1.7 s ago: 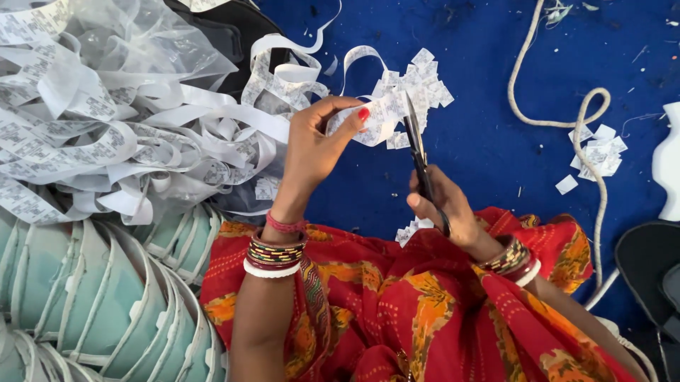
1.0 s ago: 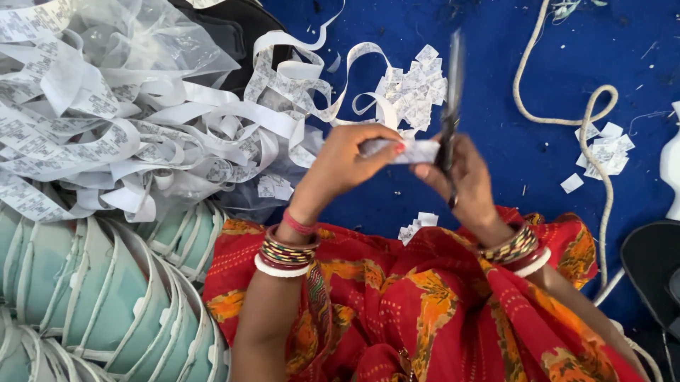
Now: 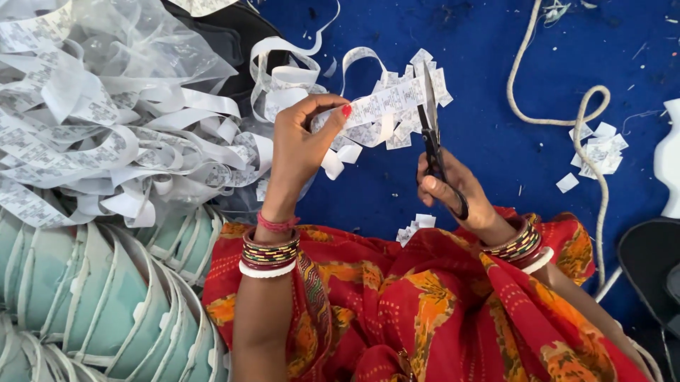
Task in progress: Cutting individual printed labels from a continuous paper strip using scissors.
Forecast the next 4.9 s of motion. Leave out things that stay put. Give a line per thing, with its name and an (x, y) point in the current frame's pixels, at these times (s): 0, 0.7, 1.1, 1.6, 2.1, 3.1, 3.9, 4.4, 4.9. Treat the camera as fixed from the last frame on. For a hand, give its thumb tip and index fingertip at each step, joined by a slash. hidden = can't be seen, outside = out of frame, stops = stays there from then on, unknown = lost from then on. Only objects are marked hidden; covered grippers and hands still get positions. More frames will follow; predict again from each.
black-handled scissors: (431, 140) (436, 144) (416, 157) (417, 141) (413, 170) (484, 96) (425, 150) (418, 151) (419, 142)
white printed label strip: (370, 107) (371, 111) (370, 107) (372, 113) (369, 109) (406, 149) (377, 109) stops
left hand: (345, 112)/(345, 105) (348, 114)/(350, 108) (347, 112)/(349, 104) (350, 114)/(352, 108) (352, 111)/(353, 105) (384, 148)/(384, 138) (352, 116)/(352, 111) (354, 118)/(355, 112) (357, 119)/(358, 114)
right hand: (425, 180)/(420, 169) (423, 185)/(428, 176) (413, 196)/(408, 189) (409, 182)/(411, 174) (411, 207)/(410, 198) (437, 144)/(454, 125) (417, 189)/(417, 180) (412, 191)/(410, 181) (410, 181)/(411, 173)

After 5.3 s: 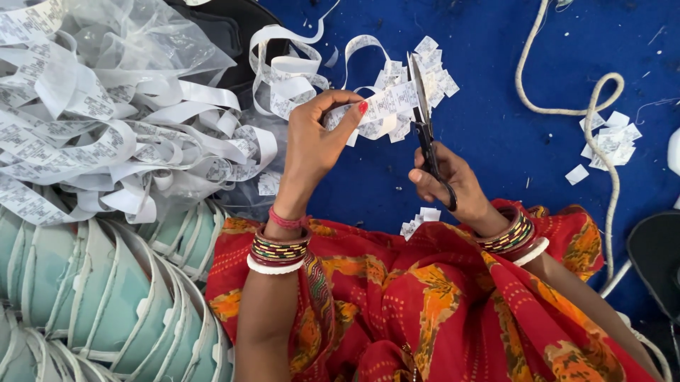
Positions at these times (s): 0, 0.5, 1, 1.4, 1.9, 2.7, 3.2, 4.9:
black-handled scissors: (425, 129) (417, 152) (416, 138) (446, 113) (439, 153) (428, 129) (414, 140) hidden
white printed label strip: (382, 103) (380, 104) (381, 109) (413, 158) (367, 83) (379, 101) (379, 104) (420, 78)
left hand: (360, 108)/(361, 103) (362, 107)/(364, 101) (370, 111)/(370, 106) (403, 152)/(407, 142) (338, 95)/(337, 87) (355, 104)/(357, 97) (362, 105)/(363, 98) (169, 118)/(108, 68)
right hand: (412, 173)/(419, 165) (409, 189)/(411, 179) (405, 184)/(413, 175) (424, 158)/(435, 143) (432, 194)/(437, 178) (414, 171)/(423, 163) (405, 181)/(410, 171) (640, 115)/outside

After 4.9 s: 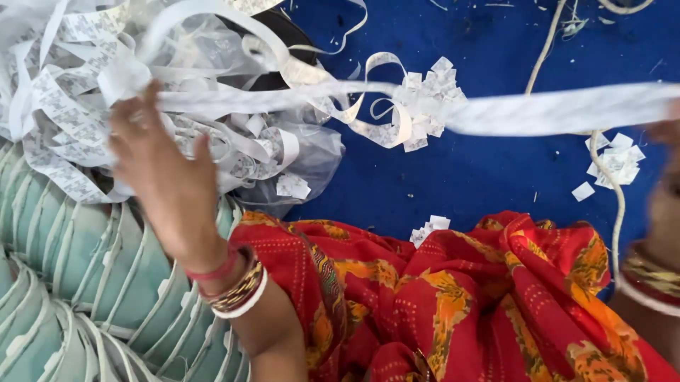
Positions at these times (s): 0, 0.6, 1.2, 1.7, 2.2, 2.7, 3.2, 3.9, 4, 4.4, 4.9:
black-handled scissors: hidden (556, 96) (445, 170) (435, 159) (438, 159) (440, 160) (435, 192) (428, 160) (427, 160) (434, 179) (415, 165)
white printed label strip: (425, 104) (443, 147) (390, 121) (395, 125) (398, 124) (400, 127) (390, 117) (399, 128) (399, 128) (393, 122) (397, 132)
left hand: (201, 129)/(157, 84) (415, 149)/(419, 144) (369, 125)/(371, 119) (373, 129)/(374, 124) (376, 130)/(375, 125) (377, 132)/(378, 126) (371, 122)/(370, 119) (386, 131)/(385, 123) (387, 131)/(386, 123) (381, 126)/(380, 121) (390, 133)/(389, 125)
right hand: (609, 142)/(644, 124) (498, 144)/(520, 125) (437, 206)/(437, 196) (425, 200)/(431, 191) (428, 199)/(430, 192) (429, 200)/(434, 193) (432, 229)/(432, 221) (422, 196)/(422, 189) (420, 196)/(422, 190) (423, 212)/(425, 205) (408, 202)/(412, 195)

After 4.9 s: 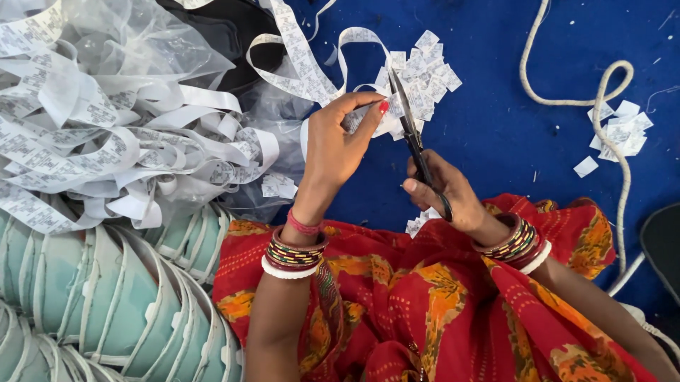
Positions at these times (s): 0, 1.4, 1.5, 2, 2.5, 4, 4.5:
black-handled scissors: (413, 140) (424, 127) (425, 126) (429, 141) (417, 143) (417, 139) (408, 144)
white printed label strip: (390, 106) (377, 101) (377, 100) (374, 101) (372, 96) (378, 100) (382, 110)
left hand: (381, 108)/(380, 99) (357, 105)/(360, 100) (356, 106)/(360, 99) (357, 105)/(359, 98) (356, 100)/(358, 93) (367, 105)/(368, 96) (380, 108)/(381, 99)
right hand: (407, 182)/(412, 174) (416, 171)/(419, 161) (415, 172)/(419, 161) (416, 184)/(426, 176) (408, 182)/(412, 173) (406, 183)/(415, 175) (401, 186)/(405, 177)

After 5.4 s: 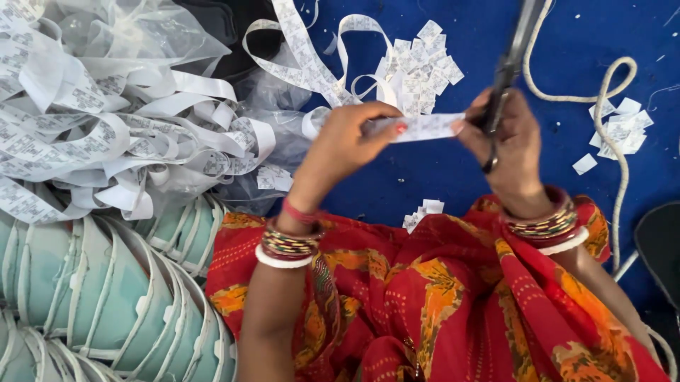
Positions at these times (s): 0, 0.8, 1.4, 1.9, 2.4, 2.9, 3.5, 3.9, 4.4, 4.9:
black-handled scissors: (504, 76) (429, 115) (429, 119) (422, 137) (420, 127) (450, 96) (445, 152) (442, 115) (439, 116) (432, 156)
white printed label strip: (423, 127) (383, 84) (385, 87) (385, 87) (384, 91) (411, 128) (377, 73) (383, 83) (383, 88) (376, 83)
left hand: (399, 128)/(401, 123) (360, 89)/(362, 82) (363, 91)/(364, 85) (367, 91)/(368, 84) (373, 93)/(372, 86) (396, 120)/(399, 113) (346, 83)/(347, 76) (353, 89)/(355, 85) (355, 93)/(357, 90) (349, 89)/(349, 83)
right hand: (454, 129)/(476, 109) (417, 157)/(420, 148) (416, 165)/(423, 154) (411, 177)/(415, 167) (408, 168)/(412, 158) (419, 149)/(432, 121) (439, 193)/(434, 180) (435, 160)/(431, 152) (429, 164)/(430, 155) (426, 195)/(424, 185)

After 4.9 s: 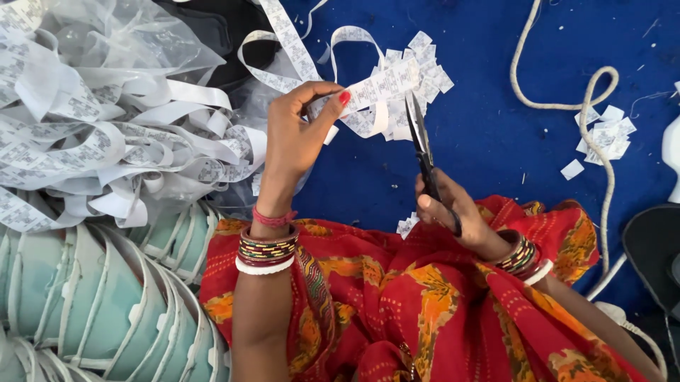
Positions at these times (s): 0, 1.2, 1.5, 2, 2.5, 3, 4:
black-handled scissors: (425, 161) (431, 128) (499, 83) (429, 151) (428, 128) (432, 133) (414, 124)
white printed label strip: (370, 90) (380, 127) (410, 132) (366, 93) (370, 99) (368, 96) (373, 94)
left hand: (344, 96)/(344, 91) (368, 121)/(370, 117) (377, 129)/(378, 123) (336, 94)/(336, 90) (345, 98)/(345, 94) (341, 98)/(341, 94) (350, 96)/(348, 90)
right hand: (420, 199)/(418, 190) (414, 171)/(422, 158) (455, 132)/(475, 115) (421, 189)/(420, 177) (416, 167)/(418, 158) (415, 174)/(423, 165) (403, 168)/(409, 160)

